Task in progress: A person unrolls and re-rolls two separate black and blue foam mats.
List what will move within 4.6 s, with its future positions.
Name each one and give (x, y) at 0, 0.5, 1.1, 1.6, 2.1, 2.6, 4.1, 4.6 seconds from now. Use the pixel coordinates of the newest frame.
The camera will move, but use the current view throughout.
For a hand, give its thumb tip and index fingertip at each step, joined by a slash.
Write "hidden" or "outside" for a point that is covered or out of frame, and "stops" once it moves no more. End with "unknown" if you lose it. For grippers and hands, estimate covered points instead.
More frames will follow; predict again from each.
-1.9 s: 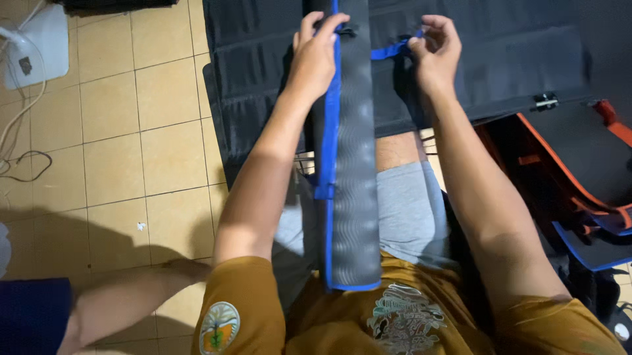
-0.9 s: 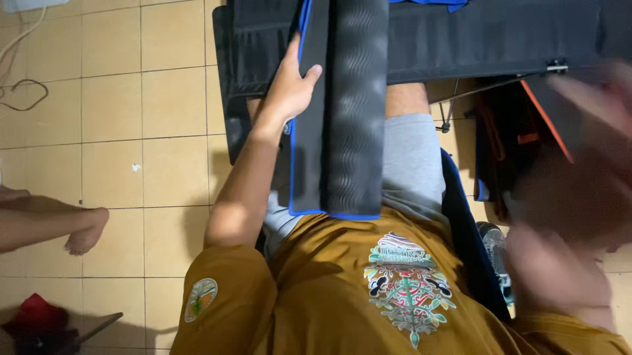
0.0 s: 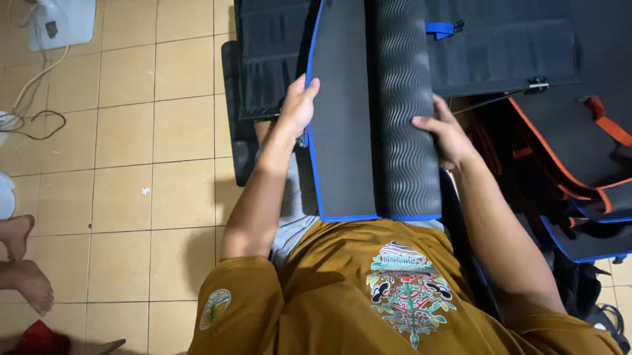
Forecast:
black foam mat with blue trim: (380, 94) (388, 99) (392, 80) (394, 81) (388, 87) (375, 59) (410, 55) (404, 53)
left hand: (319, 75)/(319, 66) (366, 88)/(342, 63) (325, 77)/(326, 61) (373, 90)/(384, 78) (339, 90)/(384, 17) (346, 85)/(352, 27) (388, 33)/(368, 15) (360, 33)/(348, 14)
right hand: (412, 118)/(420, 90) (376, 148)/(409, 78) (442, 111)/(454, 86) (402, 100)/(417, 77) (429, 143)/(434, 66) (523, 58)/(560, 2) (468, 71)/(486, 36) (480, 23)/(487, 2)

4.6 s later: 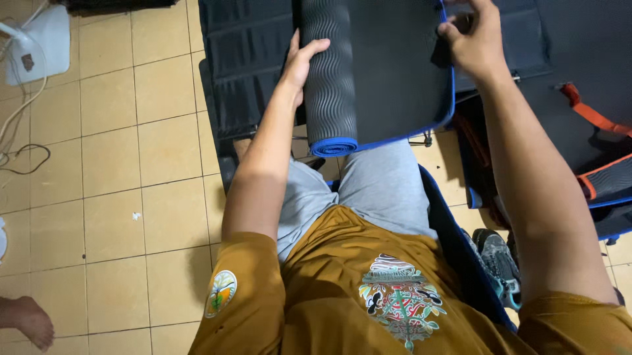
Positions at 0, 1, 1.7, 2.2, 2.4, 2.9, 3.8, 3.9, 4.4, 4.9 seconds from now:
black foam mat with blue trim: (370, 59) (351, 72) (357, 64) (376, 47) (411, 40) (412, 26) (390, 25) (387, 20) (381, 22) (377, 21)
left hand: (324, 44)/(312, 25) (322, 68)/(296, 31) (328, 69)/(286, 34) (297, 56)/(255, 17) (325, 46)/(292, 19) (324, 50)/(329, 34) (306, 53)/(292, 16) (303, 56)/(288, 16) (301, 54)/(285, 17) (299, 53)/(282, 16)
right hand: (442, 22)/(445, 2) (325, 147)/(332, 97) (423, 67)/(439, 44) (498, 41)/(492, 12) (516, 38)/(529, 9) (352, 43)/(351, 11) (347, 16)/outside (345, 15)/outside (356, 2)/outside (354, 1)/outside

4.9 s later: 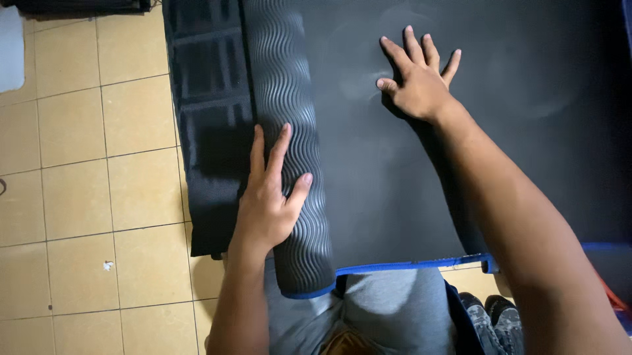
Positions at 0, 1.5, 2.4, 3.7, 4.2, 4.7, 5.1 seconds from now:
black foam mat with blue trim: (415, 128) (499, 142) (511, 160) (443, 199) (450, 201) (469, 147) (463, 131)
left hand: (309, 178)/(286, 127) (347, 205)/(305, 134) (391, 183)/(373, 111) unknown
right hand: (381, 81)/(383, 41) outside outside/(578, 124) (436, 194)/(464, 160) (430, 178)/(451, 132) (388, 188)/(396, 142) (393, 180)/(403, 136)

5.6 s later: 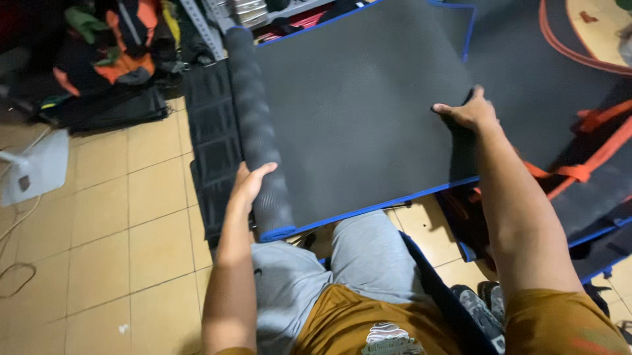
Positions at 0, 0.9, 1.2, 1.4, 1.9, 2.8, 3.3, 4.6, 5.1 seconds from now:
black foam mat with blue trim: (365, 113) (359, 119) (357, 112) (359, 113) (362, 116) (387, 98) (385, 110) (372, 115) (402, 103)
left hand: (282, 163)/(263, 162) (272, 165)/(257, 162) (272, 163)/(257, 158) (271, 164)/(257, 158) (274, 159)/(259, 155) (307, 151)/(280, 150) (316, 149)/(301, 145) (271, 171)/(222, 162) (301, 150)/(292, 153)
right hand: (435, 107)/(472, 85) (437, 63)/(426, 88) (441, 69)/(427, 97) (449, 81)/(435, 106) (485, 114)/(470, 134) (364, 145)/(374, 109) (366, 129)/(378, 104) (366, 131)/(384, 107) (337, 140)/(345, 114)

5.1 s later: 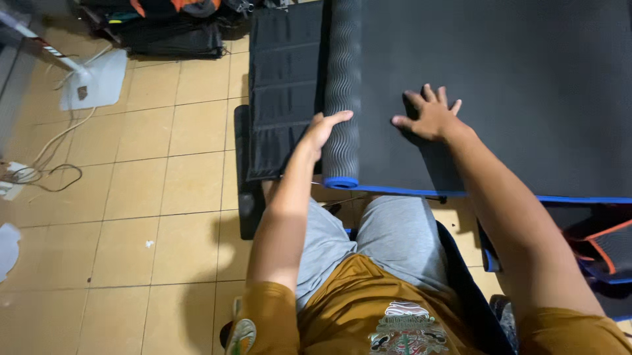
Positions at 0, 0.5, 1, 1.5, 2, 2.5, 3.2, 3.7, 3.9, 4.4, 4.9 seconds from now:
black foam mat with blue trim: (479, 89) (481, 96) (469, 94) (459, 80) (439, 74) (425, 76) (431, 79) (432, 74) (437, 90) (439, 105) (434, 109)
left hand: (359, 115)/(346, 118) (344, 123)/(346, 98) (332, 134)/(315, 91) (328, 129)/(307, 87) (326, 127)/(303, 88) (326, 131)/(304, 93) (324, 132)/(303, 92) (323, 132)/(301, 90) (322, 132)/(299, 91) (321, 130)/(298, 89) (320, 129)/(295, 86)
right hand: (394, 115)/(408, 90) (412, 121)/(424, 93) (413, 120)/(418, 95) (374, 99)/(381, 72) (372, 51)/(385, 28) (364, 36)/(373, 18) (363, 59)/(373, 33) (357, 133)/(353, 101) (386, 103)/(395, 75) (442, 96)/(408, 97) (330, 122)/(356, 110)

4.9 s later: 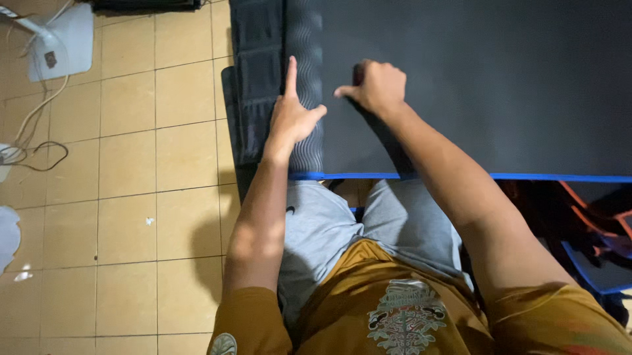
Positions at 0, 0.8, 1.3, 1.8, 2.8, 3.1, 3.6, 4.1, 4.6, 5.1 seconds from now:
black foam mat with blue trim: (459, 79) (443, 78) (447, 78) (448, 77) (405, 79) (399, 79) (411, 82) (413, 81) (417, 80) (421, 79)
left hand: (322, 108)/(289, 55) (320, 107)/(288, 53) (321, 108)/(289, 53) (322, 110)/(289, 55) (295, 100)/(253, 71) (274, 110)/(232, 75) (299, 104)/(268, 83) stops
right hand: (333, 95)/(364, 79) (337, 80)/(368, 73) (339, 74)/(373, 70) (334, 85)/(371, 70) (343, 127)/(326, 107) (317, 80)/(327, 48) (340, 72)/(347, 36) (337, 72)/(343, 36) stops

